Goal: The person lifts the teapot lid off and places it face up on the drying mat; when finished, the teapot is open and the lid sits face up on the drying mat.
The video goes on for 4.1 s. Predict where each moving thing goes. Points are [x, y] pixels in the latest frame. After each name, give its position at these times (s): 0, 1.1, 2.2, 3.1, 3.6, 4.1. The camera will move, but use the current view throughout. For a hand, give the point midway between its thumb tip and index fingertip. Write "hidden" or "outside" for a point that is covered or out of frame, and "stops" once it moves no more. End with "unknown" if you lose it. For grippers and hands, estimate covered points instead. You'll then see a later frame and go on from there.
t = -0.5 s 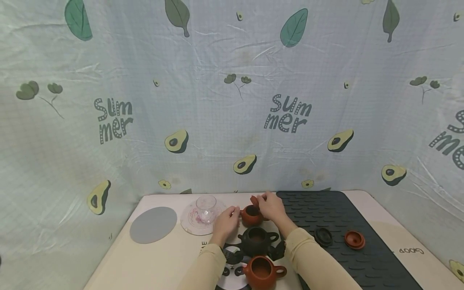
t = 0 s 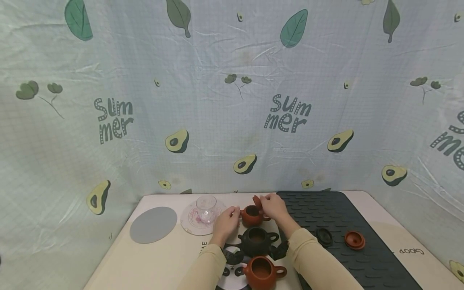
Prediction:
small reddish-brown clay teapot lid: [257, 201] [265, 207] [289, 209] [294, 229] [294, 233] [294, 234]
right hand: [258, 200] [265, 202] [279, 215] [287, 235] [288, 240] [287, 240]

